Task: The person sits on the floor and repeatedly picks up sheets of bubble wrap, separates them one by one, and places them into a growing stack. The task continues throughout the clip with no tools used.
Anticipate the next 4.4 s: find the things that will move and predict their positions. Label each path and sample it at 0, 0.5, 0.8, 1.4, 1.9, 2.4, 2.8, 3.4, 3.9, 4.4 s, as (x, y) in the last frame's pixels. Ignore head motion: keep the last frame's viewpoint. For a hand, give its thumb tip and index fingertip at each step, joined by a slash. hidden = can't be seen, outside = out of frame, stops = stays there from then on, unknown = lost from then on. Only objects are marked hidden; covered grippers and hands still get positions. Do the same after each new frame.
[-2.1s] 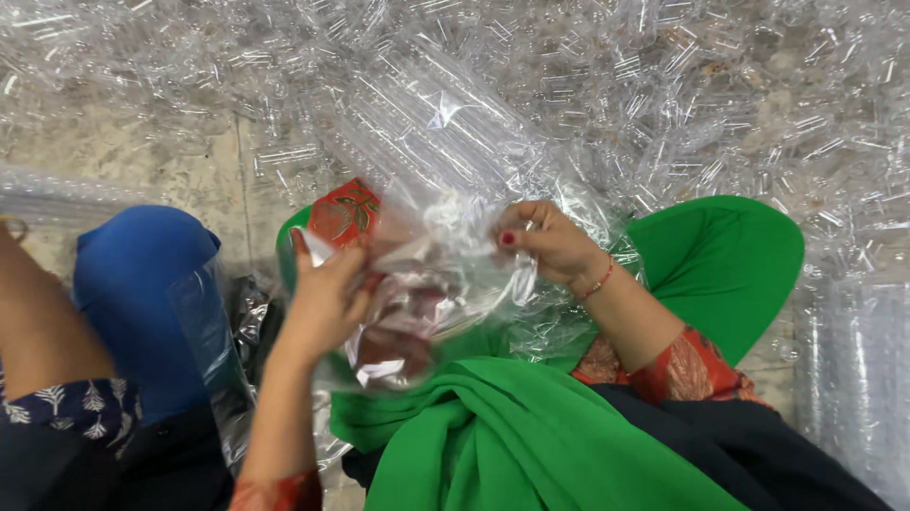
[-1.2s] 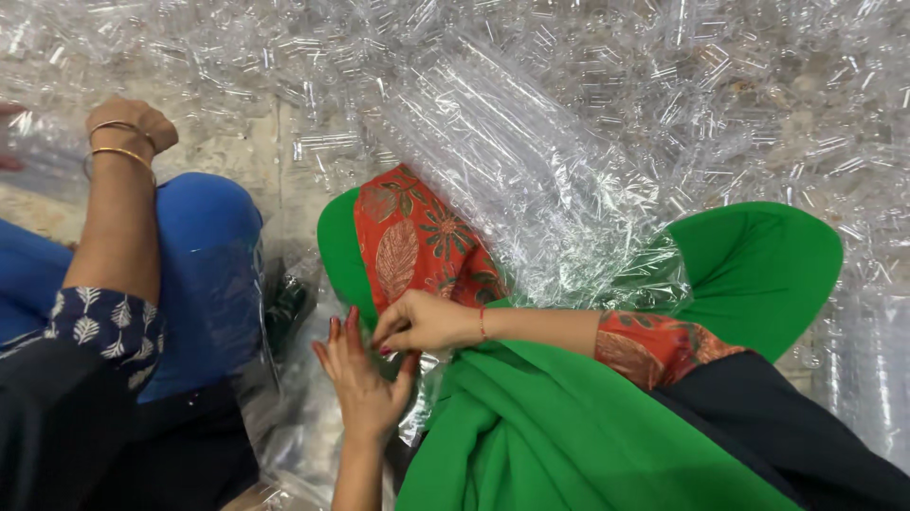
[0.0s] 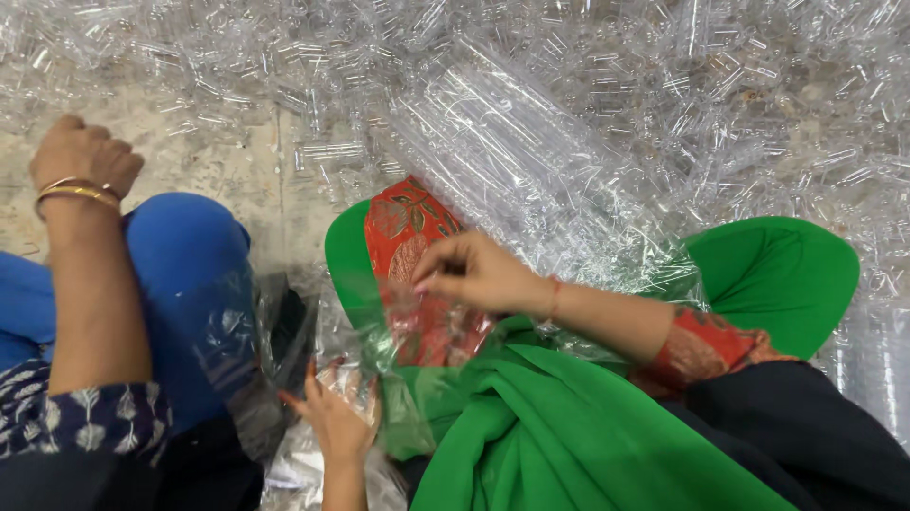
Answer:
bundle of clear plastic bags: (306, 440) (323, 397) stops
clear plastic bag: (405, 355) (461, 299) (491, 268) (559, 220) (556, 123) (646, 127) (433, 119) (558, 216) (672, 208) (646, 292)
left hand: (376, 384)/(360, 373) (391, 327)/(345, 288) (393, 292)/(401, 255) (618, 188)/(607, 148) (554, 154)/(551, 143) (566, 195)/(576, 144) (536, 205)/(566, 143) (693, 350)/(767, 293) (708, 443)/(821, 428) (471, 250)/(459, 218)
right hand: (426, 288)/(418, 285) (522, 204)/(516, 180) (570, 180)/(554, 164) (634, 154)/(643, 150) (629, 168)/(641, 162) (565, 313)/(537, 308) (657, 250)/(664, 210) (531, 259)/(604, 169) (517, 122)/(622, 9) (528, 309)/(546, 213)

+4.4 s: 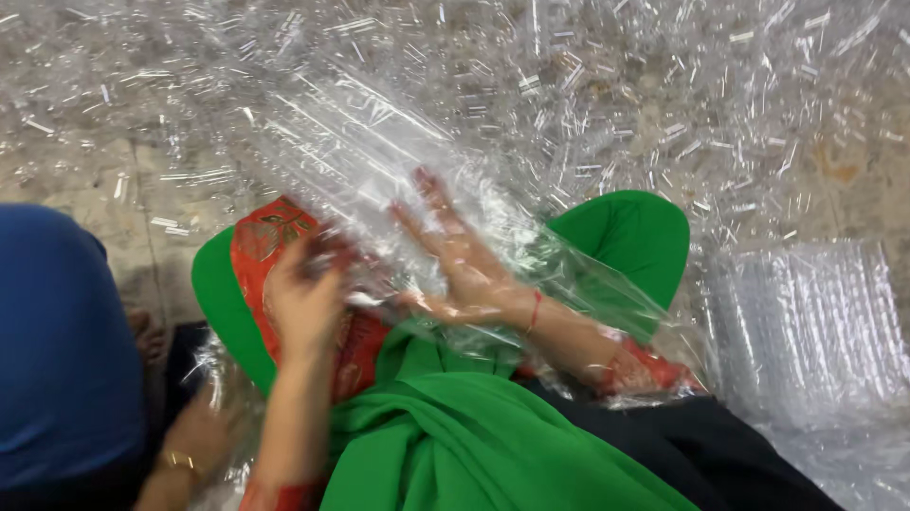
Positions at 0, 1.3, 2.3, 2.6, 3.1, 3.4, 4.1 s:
clear plastic bag: (526, 270) (419, 329) stops
long stack of clear plastic cups: hidden hidden (442, 155) (439, 177) (489, 166) (467, 179) (460, 197)
left hand: (347, 255)/(332, 225) (480, 200)/(455, 131) (474, 173)/(459, 135) (458, 178)/(443, 140) (502, 194)/(487, 124) (468, 176)/(461, 135) (465, 202)/(450, 134)
right hand: (402, 301)/(397, 206) (526, 161)/(513, 146) (501, 175)/(486, 148) (507, 158)/(489, 148) (525, 141)/(513, 134) (476, 148)/(484, 147) (500, 179)/(487, 151)

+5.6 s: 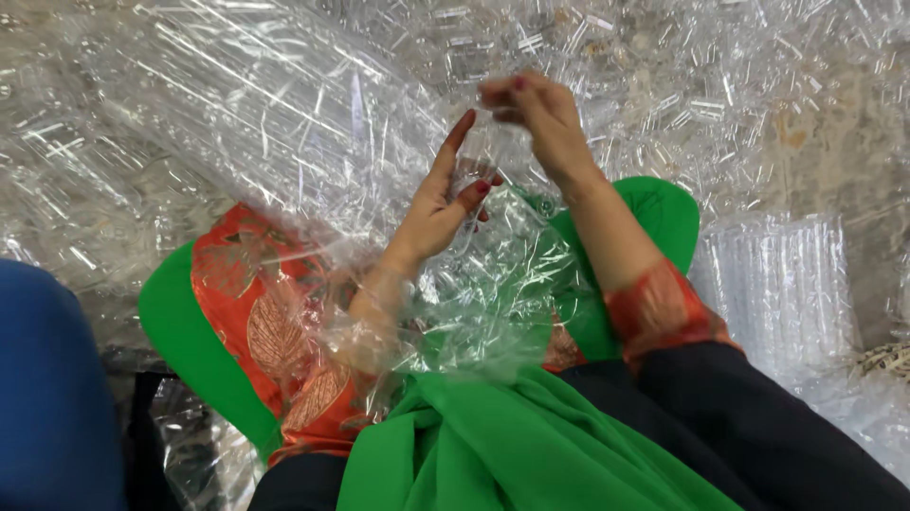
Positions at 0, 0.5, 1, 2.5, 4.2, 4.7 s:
long stack of clear plastic cups: (481, 159) (473, 157) (471, 147) (502, 131) (508, 113) (529, 122)
left hand: (485, 189)/(464, 119) (489, 176)/(462, 109) (486, 176)/(456, 109) (504, 188)/(482, 122) (506, 181)/(482, 109) (503, 200)/(483, 129)
right hand: (504, 91)/(485, 89) (517, 78)/(515, 77) (407, 3)/outside (542, 71)/(531, 92) unknown

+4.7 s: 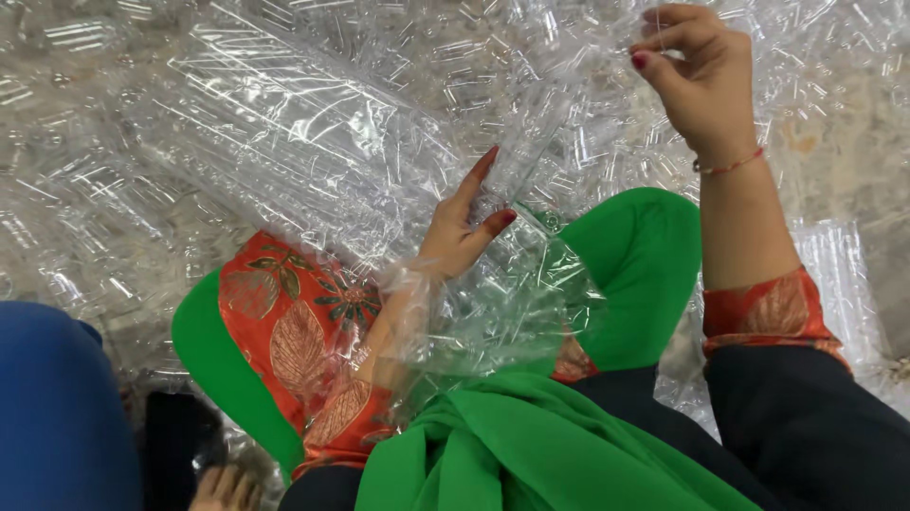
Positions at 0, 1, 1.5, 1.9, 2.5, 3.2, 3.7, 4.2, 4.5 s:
clear plastic bag: (455, 326) (455, 326) (455, 326) (455, 326) (455, 326) (430, 281) (420, 164) (506, 134) (502, 151)
long stack of clear plastic cups: (533, 142) (540, 170) (554, 183) (574, 202) (559, 138) (631, 156) (556, 166) (553, 142) (507, 241)
left hand: (512, 216)/(490, 150) (519, 244)/(500, 177) (527, 254)/(510, 182) (540, 271)/(533, 197) (543, 231)/(504, 149) (219, 243)/(214, 243) (414, 221)/(366, 145) (488, 197)/(496, 159) (477, 229)/(488, 205)
right hand: (644, 52)/(646, 51) (681, 127)/(665, 132) (689, 110)/(675, 122) (654, 153)/(637, 162) (503, 258)/(500, 227) (510, 250)/(512, 205) (481, 253)/(478, 216) (487, 237)/(492, 200) (489, 270)/(479, 235)

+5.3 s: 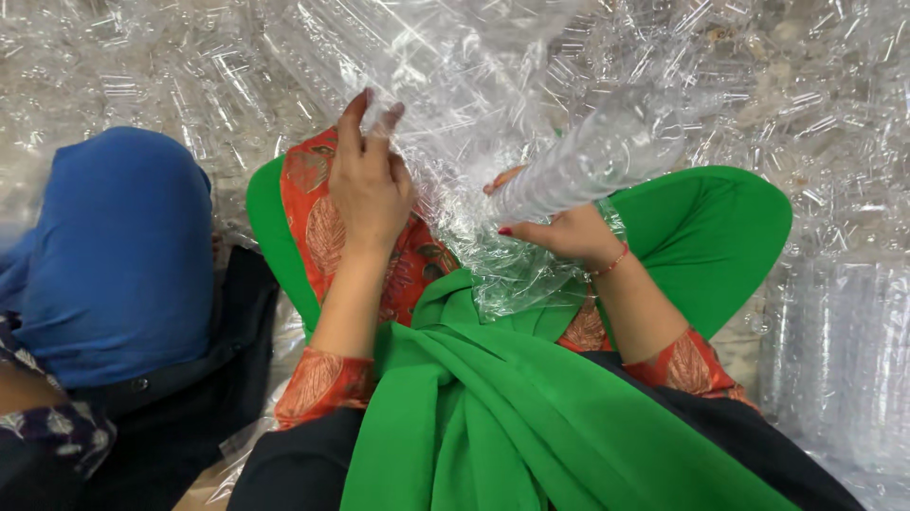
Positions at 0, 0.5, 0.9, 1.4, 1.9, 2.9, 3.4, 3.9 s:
clear plastic bag: (462, 92) (464, 65) (554, 70) (517, 34) (484, 72) (421, 167) (414, 116) (444, 95)
long stack of clear plastic cups: (597, 153) (601, 136) (610, 241) (582, 181) (526, 86) (432, 158) (414, 117) (446, 88)
left hand: (384, 157)/(396, 118) (385, 116)/(379, 69) (458, 113)/(505, 51) (377, 57)/outside (455, 214)/(445, 223) (526, 337)/(541, 332) (420, 264)/(452, 208) (444, 215)/(439, 163)
right hand: (508, 234)/(501, 192) (520, 230)/(518, 174) (498, 246)/(493, 194) (541, 290)/(528, 249) (537, 196)/(515, 182) (485, 173)/(475, 141) (470, 219)/(467, 158) outside/(716, 5)

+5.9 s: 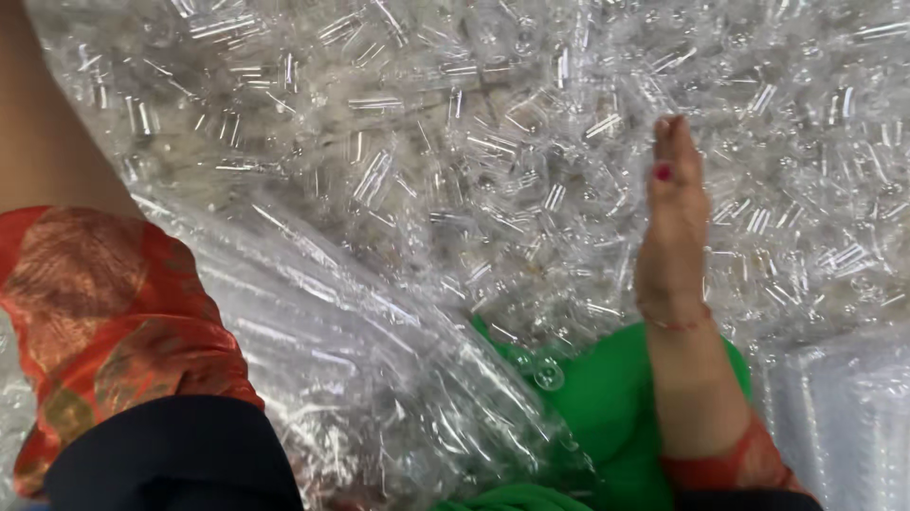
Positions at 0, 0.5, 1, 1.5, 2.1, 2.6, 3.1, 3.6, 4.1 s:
short stack of clear plastic cups: hidden hidden hidden (523, 212) (461, 416) (460, 441) (460, 437) (469, 432) (479, 466)
right hand: (662, 169)/(680, 120) (663, 163)/(671, 122) (647, 128)/(649, 101) (574, 183)/(571, 179) (496, 340)/(480, 292) (497, 320)/(494, 311) (553, 275)/(567, 234) (528, 445)/(501, 437) (532, 376)/(513, 349)

